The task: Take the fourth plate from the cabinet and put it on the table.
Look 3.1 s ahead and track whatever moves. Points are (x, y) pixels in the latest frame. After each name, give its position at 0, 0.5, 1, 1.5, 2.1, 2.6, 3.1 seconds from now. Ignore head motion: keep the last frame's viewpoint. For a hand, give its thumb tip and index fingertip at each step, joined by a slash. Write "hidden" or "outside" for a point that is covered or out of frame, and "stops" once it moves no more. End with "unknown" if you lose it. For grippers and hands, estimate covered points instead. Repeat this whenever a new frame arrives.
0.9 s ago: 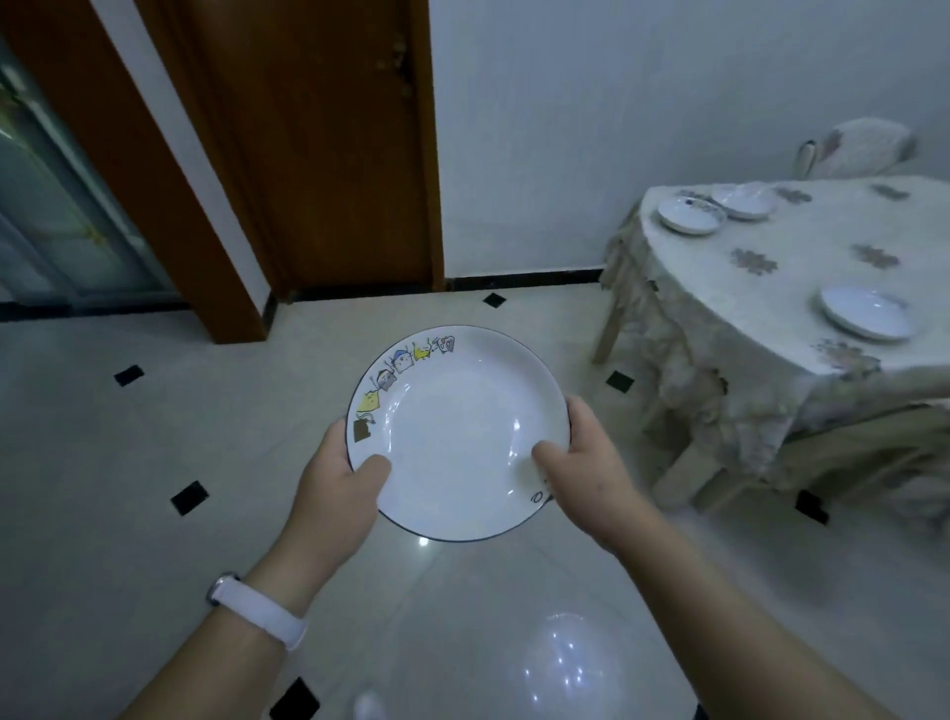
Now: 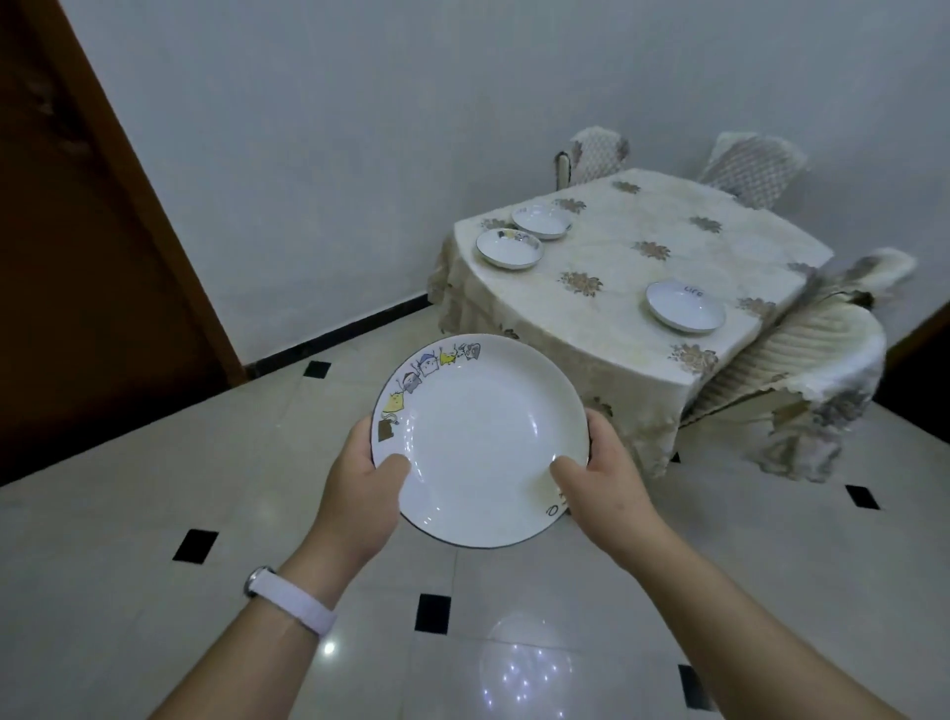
white plate with cartoon rim: (479, 439) (509, 365) (562, 275) (596, 268) (589, 249) (583, 281) (580, 297)
left hand: (399, 465)/(417, 422) (450, 377)/(453, 336) (518, 279)/(523, 248) (554, 267)/(567, 237) (556, 243)/(571, 224) (553, 270)/(568, 259) (552, 287)/(561, 278)
right hand: (558, 466)/(549, 418) (563, 393)/(560, 356) (603, 296)/(600, 278) (629, 293)/(638, 273) (608, 269)/(622, 260) (599, 303)/(611, 298) (598, 316)/(610, 315)

